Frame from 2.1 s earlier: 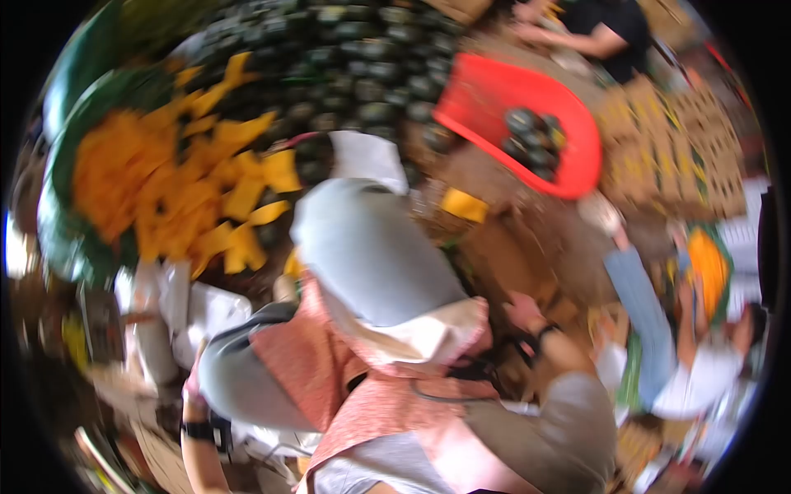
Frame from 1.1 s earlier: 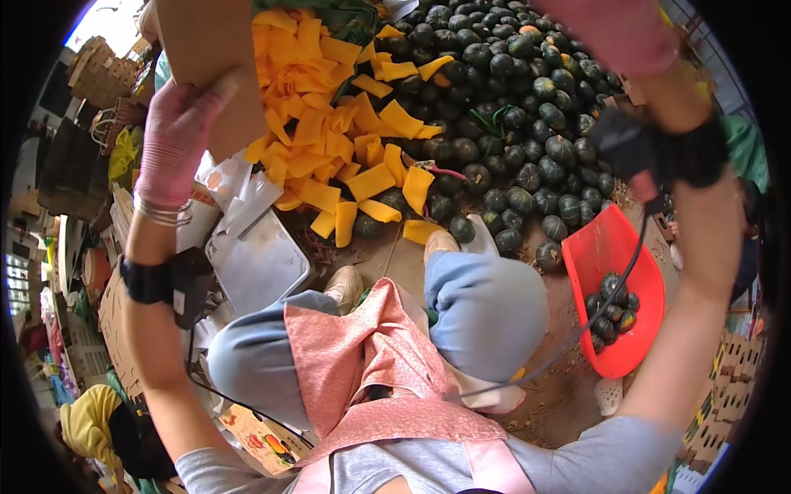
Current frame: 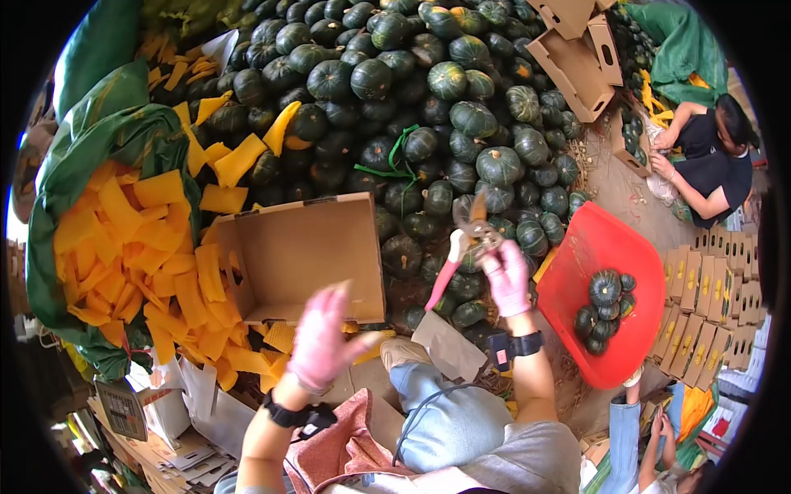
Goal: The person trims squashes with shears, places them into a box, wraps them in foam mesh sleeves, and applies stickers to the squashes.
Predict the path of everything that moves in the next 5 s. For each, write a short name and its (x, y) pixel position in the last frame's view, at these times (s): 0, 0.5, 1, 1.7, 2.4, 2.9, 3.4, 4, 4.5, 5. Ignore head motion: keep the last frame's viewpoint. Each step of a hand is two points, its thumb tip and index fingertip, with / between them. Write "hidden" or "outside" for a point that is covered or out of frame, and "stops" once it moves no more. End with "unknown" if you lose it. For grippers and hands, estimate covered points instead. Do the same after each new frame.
open cardboard box: (303, 259) (303, 259) (301, 239) (307, 275) stops
red-handled pruning shears: (470, 237) (453, 141) (471, 96) (413, 176) (344, 230) (471, 139) (450, 128) (409, 246) (431, 219) (464, 195)
dark green squash: hidden hidden hidden (348, 235) (336, 253) (327, 257) (317, 264) stops
dark green squash: hidden hidden hidden hidden hidden (418, 144) (416, 146) (313, 262) (358, 218) (366, 210)
left hand: (371, 334)/(346, 284) (457, 302)/(444, 247) (322, 304)/(317, 282) (333, 236)/(357, 213) (361, 258)/(335, 227) (332, 255)/(314, 244) (321, 259)/(291, 237) (287, 269)/(317, 238) (334, 220)/(350, 189) (407, 222)/(333, 190)
right hand: (481, 255)/(485, 249) (447, 174)/(456, 166) (473, 122)/(495, 109) (381, 224)/(390, 202) (361, 245)/(364, 222) (461, 167)/(476, 157) (413, 144)/(435, 145) (400, 290)/(405, 236) (425, 247)/(433, 214) (441, 224)/(447, 218)

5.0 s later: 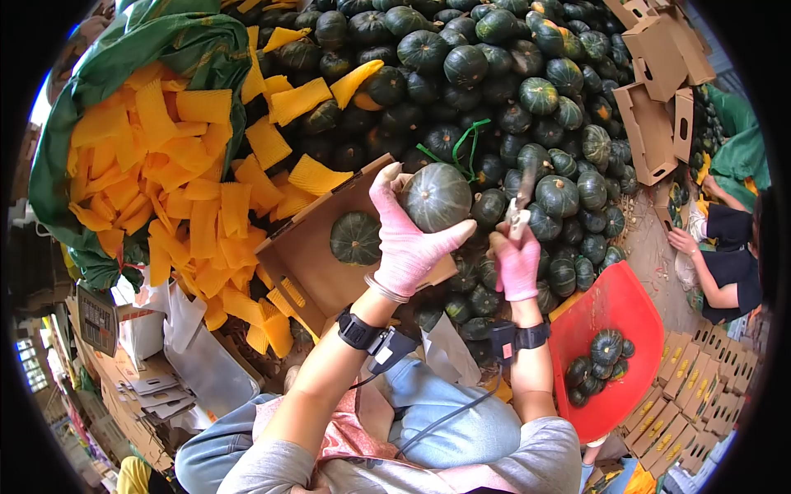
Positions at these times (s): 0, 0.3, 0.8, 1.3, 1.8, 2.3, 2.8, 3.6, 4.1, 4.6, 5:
open cardboard box: (346, 247) (346, 247) (346, 247) (353, 230) (346, 221) (360, 209) stops
red-handled pruning shears: (518, 212) (521, 203) (484, 143) (472, 125) (465, 133) (496, 153) (435, 169) (510, 135) (492, 128) (494, 201) (483, 212)
dark green squash: (436, 198) (431, 209) (397, 191) (400, 170) stops
dark green squash: hidden hidden hidden hidden (438, 147) (389, 227) (413, 220) (404, 219) (388, 209) stops
dark green squash: hidden hidden hidden hidden hidden hidden hidden hidden (449, 158) (432, 165) (434, 178)
green plastic ribbon: (460, 151) (460, 151) (460, 151) (460, 151) (446, 165) (429, 182) (420, 194) (479, 188) (433, 173) (376, 158) (422, 199)
left hand: (470, 224)/(404, 164) (453, 234)/(399, 177) (401, 222)/(394, 191) (411, 280)/(406, 261) (405, 286)/(399, 259) (388, 209)/(390, 193) (415, 236)/(411, 186) (395, 222)/(392, 199) (423, 154)/(433, 141) (392, 150)/(445, 139) (450, 211)/(425, 144)
right hand: (492, 235)/(498, 231) (490, 222)/(498, 213) (452, 166)/(460, 157) (441, 143)/(471, 141) (439, 161)/(470, 141) (486, 176)/(497, 158) (446, 191)/(454, 169) (519, 154)/(538, 146) (466, 167)/(493, 133) (478, 236)/(515, 207) (463, 254)/(493, 220)

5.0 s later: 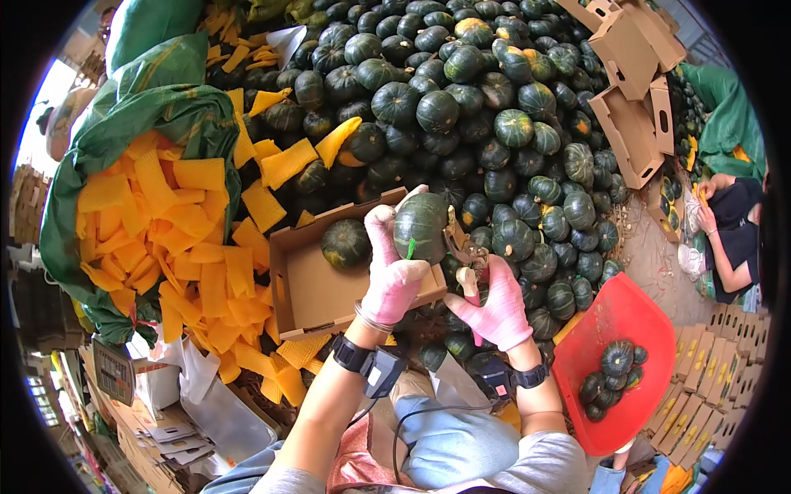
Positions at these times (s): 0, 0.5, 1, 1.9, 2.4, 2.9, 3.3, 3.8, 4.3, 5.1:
open cardboard box: (352, 263) (352, 263) (352, 263) (348, 267) (261, 375) (235, 426) stops
red-handled pruning shears: (467, 257) (511, 234) (555, 230) (461, 109) (458, 233) (523, 231) (612, 228) hidden hidden (622, 379)
dark green squash: (423, 226) (424, 221) (303, 261) (208, 430) stops
green plastic ribbon: (410, 249) (464, 241) (296, 264) (366, 394) (336, 394) (315, 394) (243, 488) outside (219, 488) (265, 493)
left hand: (428, 266)/(400, 205) (409, 221)/(408, 196) (306, 276)/(291, 261) (326, 315)/(338, 307) (232, 416)/(241, 400) (233, 455)/(238, 449) outside/(158, 488) unknown
right hand: (452, 299)/(477, 263) (490, 256)/(505, 257) (524, 238)/(538, 237) (441, 129)/(471, 125) (438, 257)/(437, 242) (278, 288)/(272, 268) (355, 256)/(344, 218) unknown

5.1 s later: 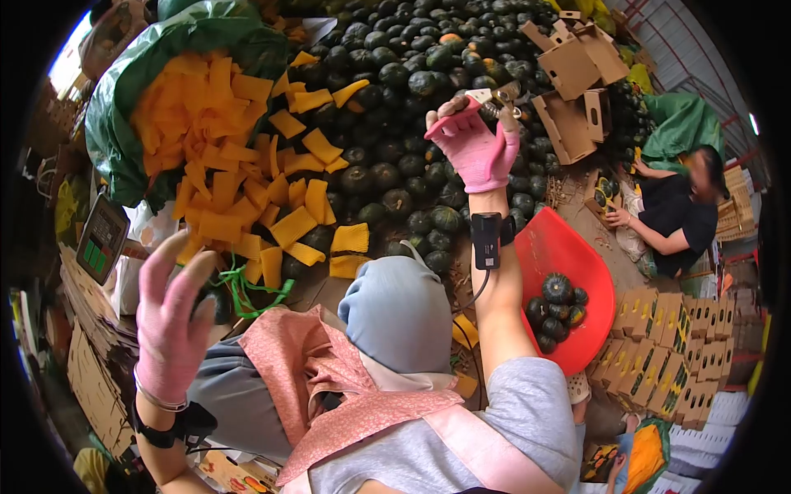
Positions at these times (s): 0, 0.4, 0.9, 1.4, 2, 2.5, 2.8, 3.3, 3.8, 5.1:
red-handled pruning shears: (488, 101) (448, 99) (424, 128) (384, 135) (465, 141) (448, 153) (388, 200) (381, 207) (391, 197) (409, 189)
dark green squash: hidden hidden hidden hidden hidden (420, 183) (345, 197) (326, 209) hidden (204, 330)
green plastic ribbon: (247, 291) (290, 213) (350, 203) (346, 205) (346, 205) (346, 205) (331, 209) (301, 216) (242, 271) outside
left hand: (192, 295)/(202, 252) (365, 204)/(380, 182) (418, 208)/(414, 191) (416, 213)/(410, 203) (387, 233)/(384, 215) (348, 194)/(373, 197) (324, 180)/(350, 170) (332, 218)/(317, 186) (198, 291)/(172, 298) outside
right hand: (512, 110)/(466, 97) (475, 99)/(438, 90) (436, 124)/(409, 117) (367, 150)/(378, 136) (458, 156)/(468, 146) (428, 174)/(430, 163) (390, 214)/(394, 179) (378, 224)/(373, 198) (389, 208)/(400, 188) (414, 170)/(400, 154)

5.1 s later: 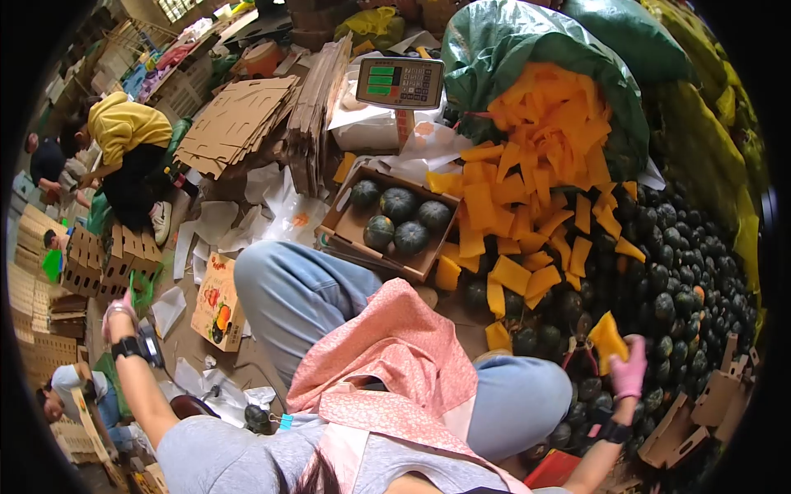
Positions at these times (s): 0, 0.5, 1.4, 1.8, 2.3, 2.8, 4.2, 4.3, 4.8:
dark green squash: (378, 231) (378, 231) (378, 231) (378, 231) (386, 230) (357, 212) (358, 202) stops
dark green squash: hidden hidden (573, 299) (568, 302) (564, 300) (543, 288) (398, 199) (413, 206) (539, 271)
yellow foam mesh sleeve: (606, 340) (684, 379) (548, 342) (555, 331) (560, 338) (544, 329) (437, 277) (448, 263) (531, 306)
left hand: (141, 292)/(131, 265) (331, 203)/(352, 188) (434, 240)/(455, 233) (400, 213)/(411, 194) (388, 246)/(393, 214) (354, 225)/(354, 196) (405, 229)/(399, 176) (414, 232)/(413, 173) (397, 232)/(401, 217)
right hand: (617, 358)/(624, 339) (702, 391)/(706, 367) (551, 317)/(570, 302) (564, 306)/(578, 302) (569, 301)/(568, 295) (547, 292)/(547, 279) (420, 243)/(426, 225) (426, 229)/(431, 212) (536, 269)/(545, 265)

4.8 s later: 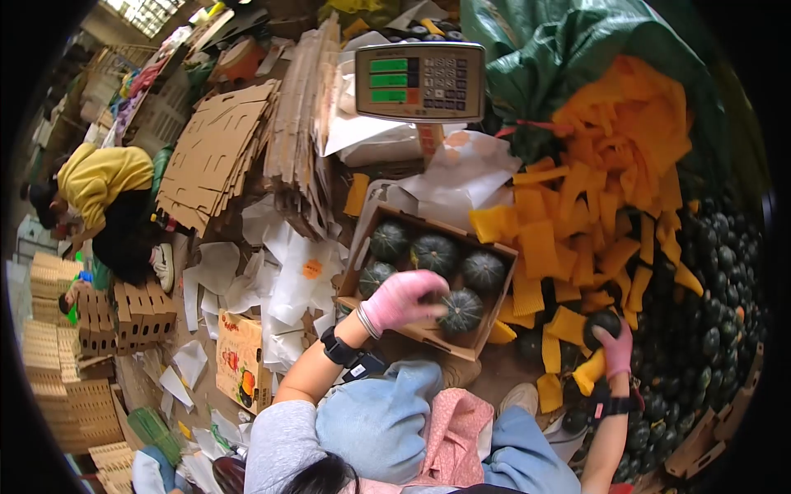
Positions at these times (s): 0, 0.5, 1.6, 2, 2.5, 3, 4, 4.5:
dark green squash: (483, 272) (483, 272) (483, 272) (488, 268) (487, 264) (459, 249) hidden hidden
dark green squash: hidden hidden hidden hidden (628, 344) (510, 284) (473, 265) (473, 265)
yellow foam mesh sleeve: (590, 370) (572, 356) (575, 397) (578, 408) (610, 384) (539, 348) hidden (466, 270)
left hand: (440, 318)/(444, 296) (460, 347)/(453, 336) (460, 294)/(466, 281) (483, 288)/(501, 248) (491, 287)/(495, 241) (474, 263)/(464, 234) (472, 415)/(504, 397) (478, 345)/(480, 308)
right hand: (600, 329)/(608, 318) (585, 327)/(595, 314) (583, 356)/(589, 352) (602, 384)/(611, 369) (621, 357)/(636, 338) (514, 304)/(525, 267) unknown

